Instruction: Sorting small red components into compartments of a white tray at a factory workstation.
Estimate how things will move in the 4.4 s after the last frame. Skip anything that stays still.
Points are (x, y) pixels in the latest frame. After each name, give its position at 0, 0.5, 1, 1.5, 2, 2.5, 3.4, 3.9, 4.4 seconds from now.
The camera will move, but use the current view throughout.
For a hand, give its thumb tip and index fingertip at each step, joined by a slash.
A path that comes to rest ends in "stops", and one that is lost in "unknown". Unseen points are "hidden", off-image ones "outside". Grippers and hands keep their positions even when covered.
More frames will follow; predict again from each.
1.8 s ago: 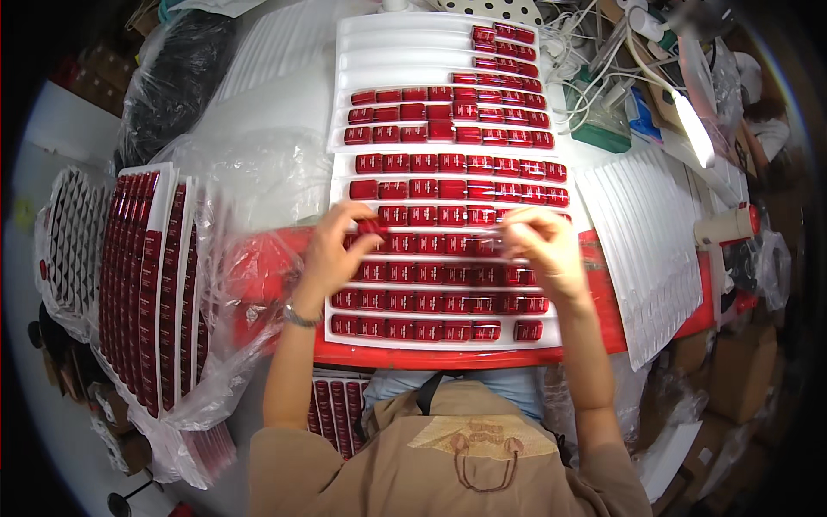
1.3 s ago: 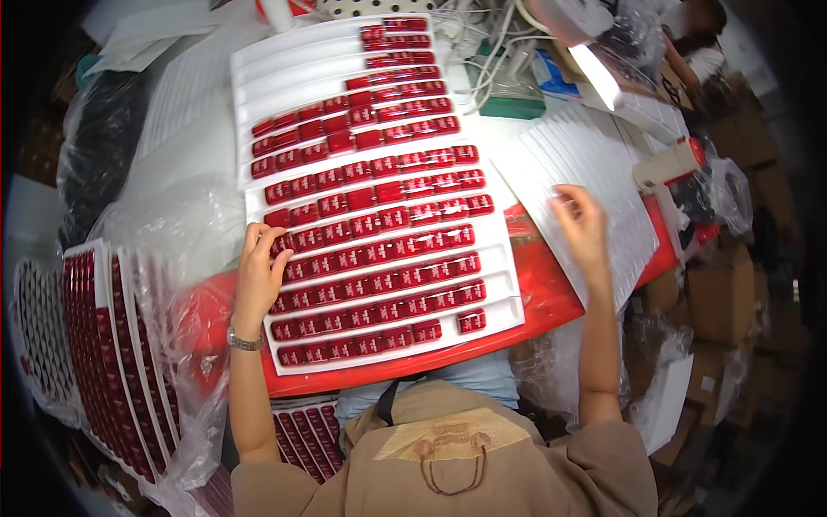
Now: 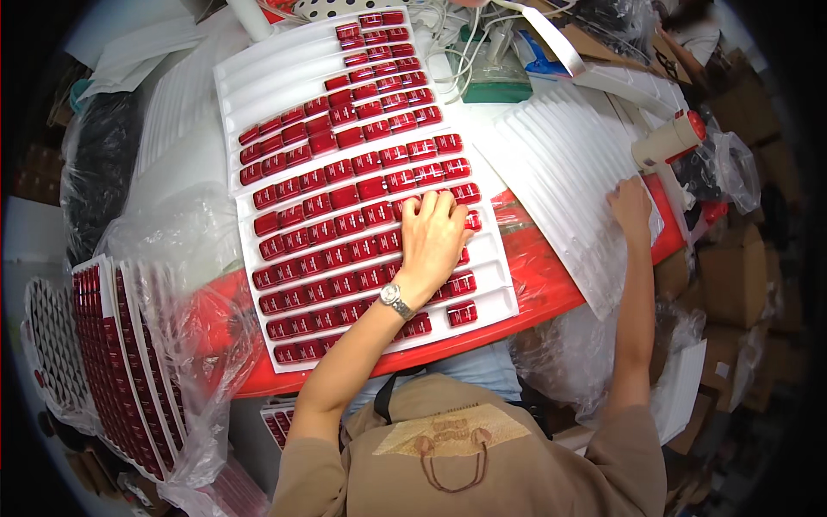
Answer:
glossy red cap: hidden (439, 257) (441, 228) stops
glossy red cap: hidden hidden hidden (405, 243) (400, 252) (353, 241) (412, 235) stops
glossy red cap: (389, 242) hidden hidden hidden hidden hidden (388, 266) (384, 243) (384, 243)
glossy red cap: (363, 249) (363, 249) hidden hidden hidden hidden hidden (336, 257) (390, 273)
left hand: (468, 235)/(462, 212) (453, 269)/(448, 245) (427, 241)/(418, 215) (413, 258)/(405, 233) (412, 260)/(402, 234) (359, 254)/(352, 233) (391, 277)/(383, 254) (347, 266)/(336, 244) (386, 290)/(374, 263)
right hand: (617, 188)/(621, 187) (474, 230)/(470, 212) (625, 192)/(629, 176) (514, 205)/(508, 189) (447, 217)/(439, 211) (411, 237)/(410, 214) (449, 266)/(463, 224) (569, 242)/(569, 227) (431, 299)/(428, 247)

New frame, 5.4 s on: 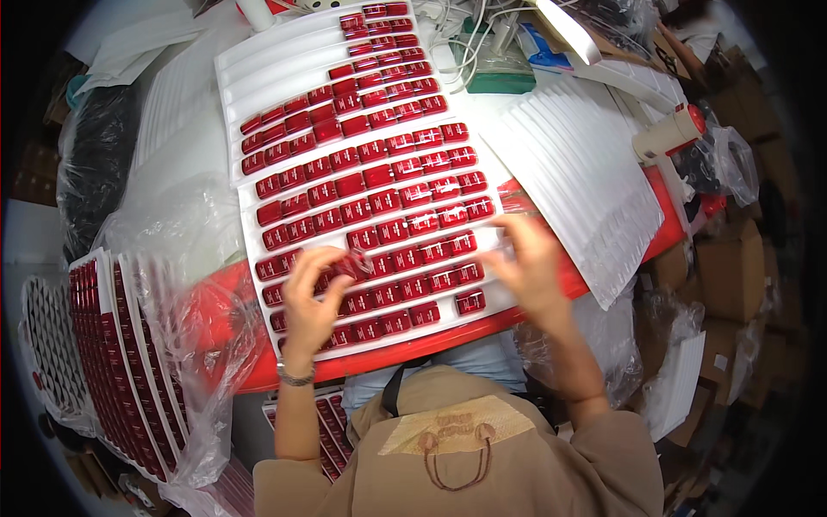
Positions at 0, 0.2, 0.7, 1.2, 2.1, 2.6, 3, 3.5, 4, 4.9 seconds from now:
glossy red cap: (354, 266) (334, 247) stops
glossy red cap: hidden hidden (291, 259) (403, 286) (307, 255) stops
glossy red cap: (267, 269) (267, 269) (267, 269) (267, 269) (269, 265) (399, 304) (276, 274) (279, 262) (269, 267) (251, 275)
left hand: (349, 279)/(341, 258) (331, 259)/(323, 241) (300, 266)/(291, 248) (413, 302)/(395, 270) (275, 274)/(268, 254) (410, 316)/(398, 286) (300, 276)/(286, 257) (294, 268)/(281, 252) (366, 311)/(346, 274) (275, 278)/(254, 257)
right hand: (475, 259)/(491, 232) (592, 250)/(604, 235) (599, 247)/(598, 238) (434, 285)/(435, 276) (608, 254)/(624, 239) (468, 284)/(481, 286) (515, 228)/(508, 233) (522, 238)/(517, 233) (438, 250)/(434, 244) (324, 256)/(311, 244)

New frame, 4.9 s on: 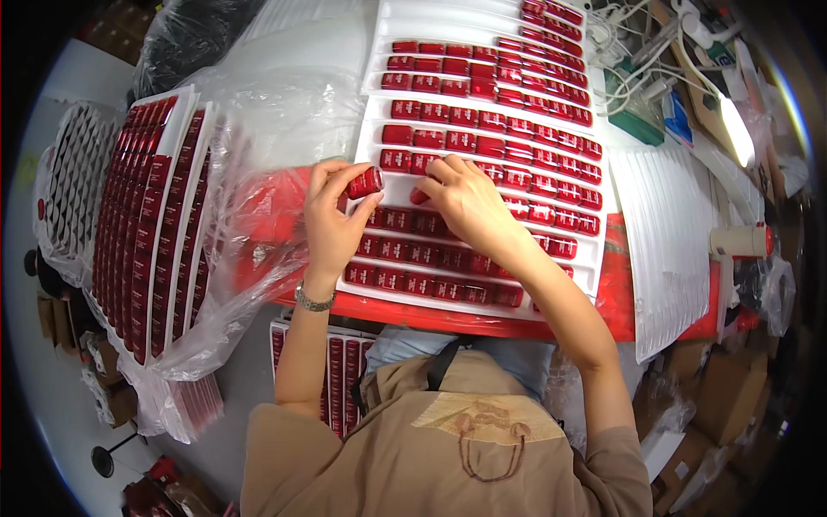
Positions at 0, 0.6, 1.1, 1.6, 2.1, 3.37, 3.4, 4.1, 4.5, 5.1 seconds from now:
glossy red cap: (364, 182) (344, 177) (391, 189) (398, 188) stops
glossy red cap: (562, 247) (562, 247) (562, 247) (566, 247) (585, 249) (592, 252) stops
glossy red cap: (515, 238) (515, 238) (515, 238) hidden hidden (520, 238) (526, 244) (542, 258) (544, 263) (545, 243)
left hand: (380, 197)/(371, 167) (360, 190)/(350, 164) (400, 191)/(409, 162) (552, 254)/(561, 236) (569, 258)/(576, 239) (516, 253)/(523, 231) (522, 259)/(528, 235) (536, 271)/(543, 246) (536, 276)/(543, 250) (489, 245)/(492, 221)
right hand: (438, 200)/(433, 182) (398, 201)/(389, 192) (691, 290)/(698, 277) (662, 276)/(671, 264) (613, 309)/(625, 284) (614, 277)/(618, 261) (597, 272)/(601, 254) (552, 258)/(554, 249) (561, 264)/(567, 252) (661, 270)/(663, 259)

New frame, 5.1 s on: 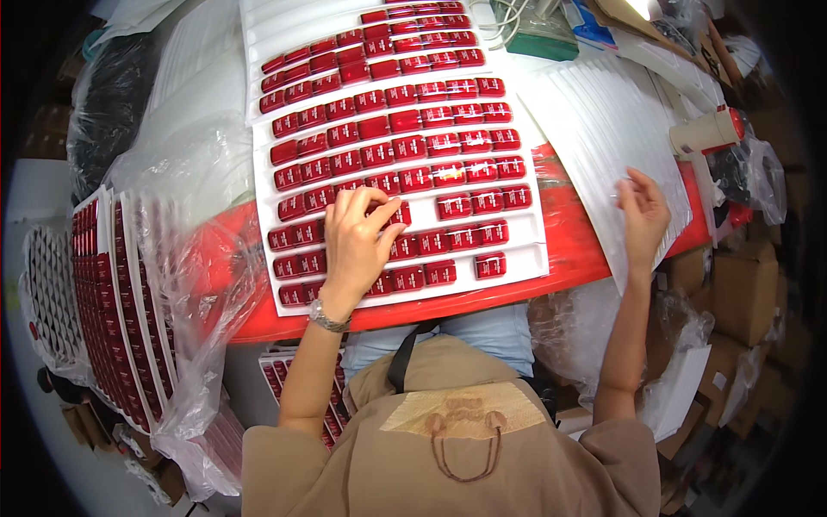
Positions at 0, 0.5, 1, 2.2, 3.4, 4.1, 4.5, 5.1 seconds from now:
glossy red cap: hidden hidden hidden (399, 237) (343, 223) stops
glossy red cap: (308, 233) (308, 233) (308, 233) (308, 233) (324, 241) (317, 233) stops
glossy red cap: (280, 239) (280, 239) (280, 239) (280, 239) hidden (310, 247) (281, 249) (296, 236)
left hand: (404, 227)/(398, 202) (411, 224)/(406, 199) (397, 239)/(386, 213) (403, 259)/(388, 219) (330, 253)/(322, 229) (321, 256)/(304, 235) (284, 257)/(275, 237) (486, 248)/(484, 225)
right hand: (615, 188)/(614, 175) (609, 198)/(617, 181) (518, 205)/(512, 184) (421, 259)/(413, 240) (590, 142)/(588, 118) (455, 207)/(441, 177) (574, 186)/(582, 156) (673, 174)/(672, 165)

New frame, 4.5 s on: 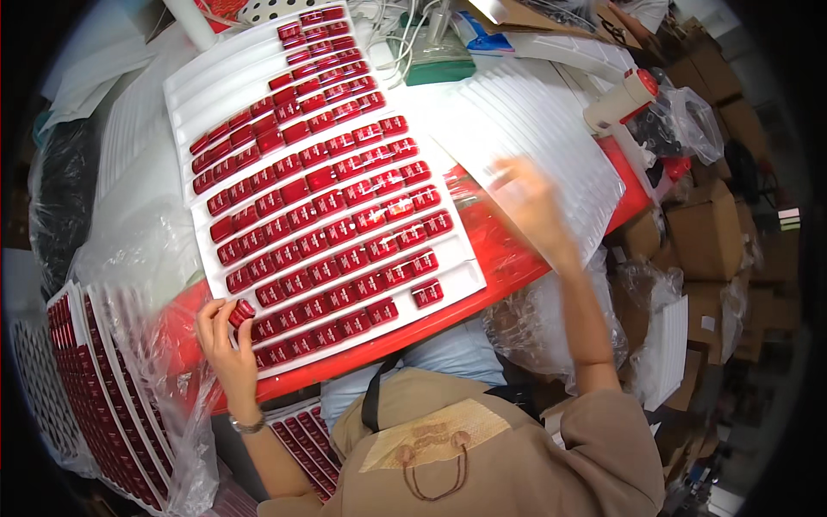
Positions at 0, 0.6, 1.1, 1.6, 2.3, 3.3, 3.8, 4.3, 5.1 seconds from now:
glossy red cap: (240, 313) (252, 300) stops
glossy red cap: (424, 262) (424, 262) (426, 251) (418, 255) (405, 263) (443, 260) stops
glossy red cap: (397, 274) hidden hidden hidden hidden (402, 266) (413, 281) (426, 298) (426, 258)
left hand: (245, 320)/(233, 303) (427, 275)/(421, 254) (430, 261)/(419, 241) (440, 267)/(434, 248) (429, 272)/(412, 245) (438, 301)/(430, 278) (455, 289)/(447, 268) (429, 310)/(419, 284) (427, 269)/(419, 249)
right hand: (499, 197)/(502, 166) (606, 154)/(603, 146) (489, 211)/(486, 200) (206, 273)/(196, 266) (422, 180)/(412, 176) (554, 228)/(558, 224) (553, 252)/(562, 237) (463, 272)/(462, 259) (569, 272)/(572, 265)

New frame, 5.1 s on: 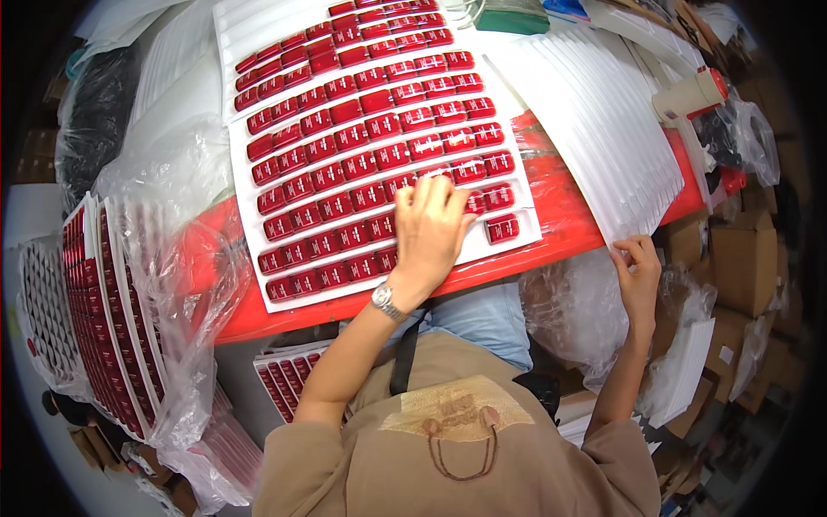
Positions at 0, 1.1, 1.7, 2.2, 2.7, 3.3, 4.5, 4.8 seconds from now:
glossy red cap: hidden (418, 215) (446, 229) (442, 211) stops
glossy red cap: hidden hidden hidden (401, 258) (426, 252) (439, 248) stops
glossy red cap: hidden hidden hidden (384, 225) (384, 225) (397, 232) (410, 220) (410, 220)
left hand: (473, 219)/(467, 195) (428, 230)/(418, 206) (444, 244)/(436, 219) (408, 272)/(398, 243) (436, 267)/(427, 240) (413, 245)/(398, 221) (377, 249)/(367, 233) (370, 244)/(360, 219)
right hand: (616, 253)/(619, 247) (623, 237)/(631, 221) (504, 232)/(504, 212) (614, 202)/(608, 191) (600, 215)/(612, 202) (606, 210)/(606, 194) (441, 218)/(434, 186) (552, 240)/(542, 224)

